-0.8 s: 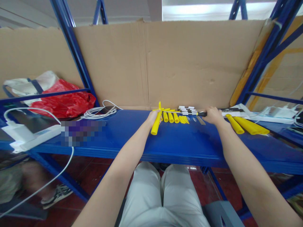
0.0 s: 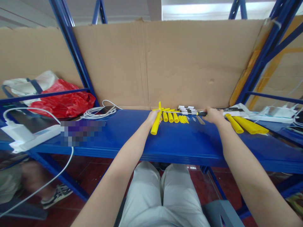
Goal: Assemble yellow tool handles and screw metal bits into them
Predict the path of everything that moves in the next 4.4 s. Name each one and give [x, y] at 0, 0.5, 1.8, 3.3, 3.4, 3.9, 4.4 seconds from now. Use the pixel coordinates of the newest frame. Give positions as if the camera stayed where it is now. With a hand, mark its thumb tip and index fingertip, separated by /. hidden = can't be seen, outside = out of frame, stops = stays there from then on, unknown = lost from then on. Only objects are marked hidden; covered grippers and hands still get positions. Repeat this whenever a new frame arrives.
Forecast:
yellow plastic scraper handle: [157, 122] [157, 121] [159, 121] [164, 125] [164, 125] [164, 124] [176, 118]
black and yellow screwdriver: [196, 113] [195, 114] [180, 124] [173, 123] stops
left hand: [159, 110]/[163, 112] [159, 110]/[162, 112] [162, 110]/[165, 112] [172, 114]/[173, 118] [171, 114]/[173, 118] [171, 113]/[172, 117] [182, 109]/[185, 112]
right hand: [202, 115]/[202, 112] [202, 116]/[203, 113] [185, 127]/[187, 125] [179, 116]/[178, 118] [180, 116]/[180, 117] [197, 119]/[196, 121] [198, 120]/[196, 123]

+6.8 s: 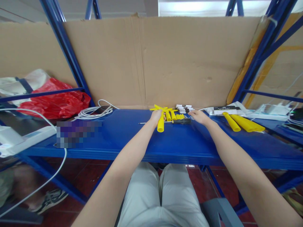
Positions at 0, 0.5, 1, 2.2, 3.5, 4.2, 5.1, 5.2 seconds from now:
yellow plastic scraper handle: hidden [164, 125] [161, 123] [158, 122] stops
black and yellow screwdriver: [170, 122] [170, 122] [172, 122] [193, 104] stops
right hand: [189, 113]/[186, 116] [181, 117]/[178, 118] [182, 124]/[179, 121] [203, 105]/[201, 102] [200, 105]/[200, 103] stops

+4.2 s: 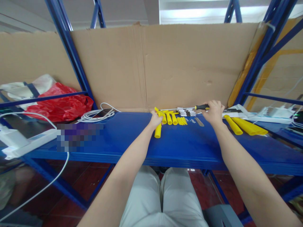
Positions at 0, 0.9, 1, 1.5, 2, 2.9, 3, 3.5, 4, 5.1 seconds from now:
right hand: [201, 108]/[201, 106] [201, 108]/[202, 106] [201, 108]/[202, 106] [201, 108]/[201, 106] [201, 109]/[205, 107] [200, 114]/[203, 110] stops

